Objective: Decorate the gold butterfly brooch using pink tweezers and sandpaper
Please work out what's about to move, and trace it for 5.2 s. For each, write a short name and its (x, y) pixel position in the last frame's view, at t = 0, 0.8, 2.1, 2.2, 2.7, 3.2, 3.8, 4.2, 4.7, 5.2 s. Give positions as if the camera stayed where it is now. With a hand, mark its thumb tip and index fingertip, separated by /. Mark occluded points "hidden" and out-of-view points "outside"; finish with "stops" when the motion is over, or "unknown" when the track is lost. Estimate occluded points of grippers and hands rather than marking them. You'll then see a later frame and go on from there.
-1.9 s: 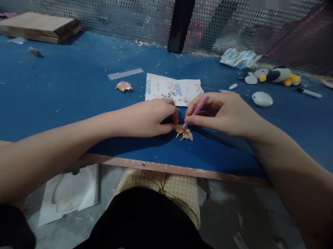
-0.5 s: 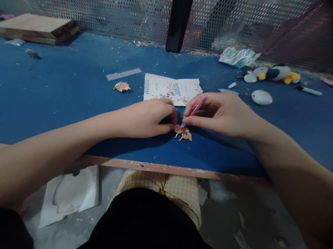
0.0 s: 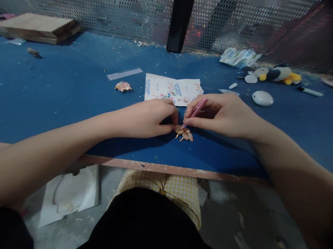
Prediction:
right hand: (186, 125)/(190, 121) (187, 129)/(188, 123) (187, 127)/(187, 124) (187, 129)/(187, 124) (187, 128)/(187, 123) (187, 127)/(187, 125) (185, 127)/(186, 124) (187, 128)/(184, 127) (187, 125)/(187, 126) (187, 127)/(183, 128)

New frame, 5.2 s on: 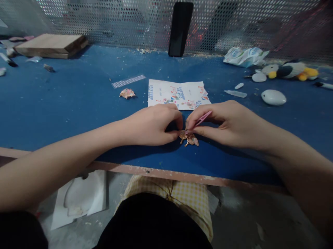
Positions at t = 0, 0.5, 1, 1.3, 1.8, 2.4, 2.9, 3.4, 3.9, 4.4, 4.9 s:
pink tweezers: (199, 121) (202, 124) (204, 119) (203, 119) (202, 116) (209, 93) (219, 90) (210, 108) (213, 114) (213, 117) (214, 114)
gold butterfly brooch: (189, 138) (189, 138) (188, 138) (188, 138) (188, 139) (193, 131) (194, 127) stops
left hand: (176, 133)/(179, 132) (179, 136)/(181, 134) (181, 136)/(180, 133) (176, 137)/(180, 134) (174, 136)/(177, 132) (187, 136)/(171, 130) (182, 128)/(177, 128) (185, 145)/(189, 133) (183, 145)/(188, 136) (182, 144)/(188, 135) (183, 142)/(187, 137)
right hand: (191, 132)/(187, 133) (193, 136)/(190, 135) (195, 130)/(194, 128) (194, 130)/(193, 128) (194, 126)/(197, 121) (196, 101)/(195, 99) (202, 98)/(210, 94) (199, 111)/(203, 112) (201, 122)/(203, 117) (200, 124)/(199, 120) (201, 120)/(201, 115)

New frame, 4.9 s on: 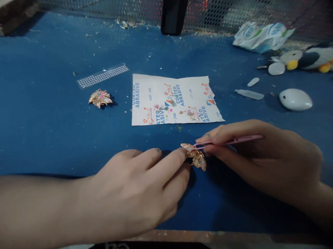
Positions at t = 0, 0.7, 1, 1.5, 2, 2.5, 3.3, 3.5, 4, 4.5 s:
pink tweezers: (228, 142) (222, 133) (221, 134) (220, 132) (219, 132) (218, 132) (214, 130) (216, 130) (213, 130) (212, 130)
right hand: (207, 146)/(208, 140) (203, 138)/(206, 139) (202, 138)/(206, 138) (202, 137)/(206, 138) (202, 137)/(207, 137) (201, 140)/(206, 138) (199, 137)/(202, 135) stops

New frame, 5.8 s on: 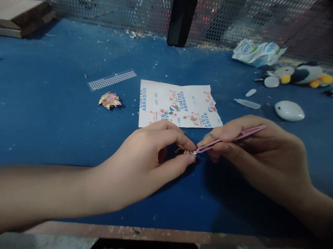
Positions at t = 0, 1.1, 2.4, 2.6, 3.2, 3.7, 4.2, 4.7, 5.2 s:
pink tweezers: (231, 139) (237, 146) (229, 142) (228, 141) (224, 141) (222, 141) (223, 140) (221, 141) (224, 138)
left hand: (189, 156)/(197, 154) (184, 154)/(191, 157) (186, 156)/(192, 160) (185, 156)/(191, 160) (187, 157)/(191, 160) (186, 156)/(191, 160) (186, 156)/(191, 160) (187, 157)/(191, 161) (177, 155)/(183, 152)
right hand: (207, 145)/(216, 143) (208, 154)/(222, 145) (205, 145)/(210, 144) (207, 146)/(213, 148) (205, 143)/(211, 153) (205, 142)/(209, 158) (203, 144)/(208, 155) (203, 146)/(209, 156) (207, 141)/(206, 147)

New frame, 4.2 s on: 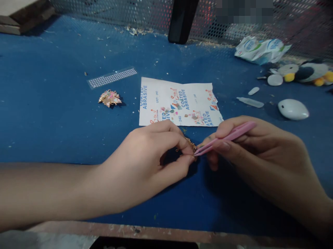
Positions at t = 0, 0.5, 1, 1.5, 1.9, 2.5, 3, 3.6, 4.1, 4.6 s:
pink tweezers: (225, 139) (224, 140) (227, 137) (228, 129) (225, 128) (215, 131) (215, 132) (213, 131) (212, 130) (214, 129)
left hand: (188, 155)/(192, 159) (188, 156)/(192, 160) (178, 154)/(185, 151) (192, 202)/(201, 187) (179, 197)/(172, 195) (176, 200)/(174, 187) (183, 192)/(172, 183) (182, 190)/(172, 183) (177, 193)/(174, 181) (181, 198)/(178, 186)
right hand: (205, 143)/(210, 154) (205, 145)/(211, 156) (209, 140)/(207, 146) (214, 129)/(221, 130) (208, 130)/(214, 129) (198, 133)/(202, 132) (197, 134)/(203, 133) (198, 133)/(202, 132) (196, 134)/(201, 132) (198, 136)/(204, 128)

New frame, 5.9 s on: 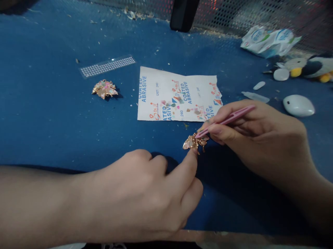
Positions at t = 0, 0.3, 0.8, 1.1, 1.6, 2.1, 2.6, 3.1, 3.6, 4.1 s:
pink tweezers: (225, 122) (225, 122) (225, 118) (234, 114) (251, 110) (270, 100) (286, 99) (290, 101) (287, 94) outside
left hand: (183, 197)/(180, 186) (187, 202)/(179, 185) (190, 201)/(180, 188) (190, 202)/(178, 191) (191, 205)/(177, 193) (186, 200)/(177, 189) (189, 219)/(180, 202) (188, 235)/(198, 208) (197, 224)/(208, 195) (196, 212)/(198, 191)
right hand: (207, 126)/(213, 123) (206, 126)/(213, 122) (210, 119)/(215, 115) (218, 113)/(224, 113) (232, 112)/(237, 109) (253, 98)/(257, 100) (258, 101)/(283, 93) (259, 104)/(285, 98) (260, 99)/(281, 94) outside

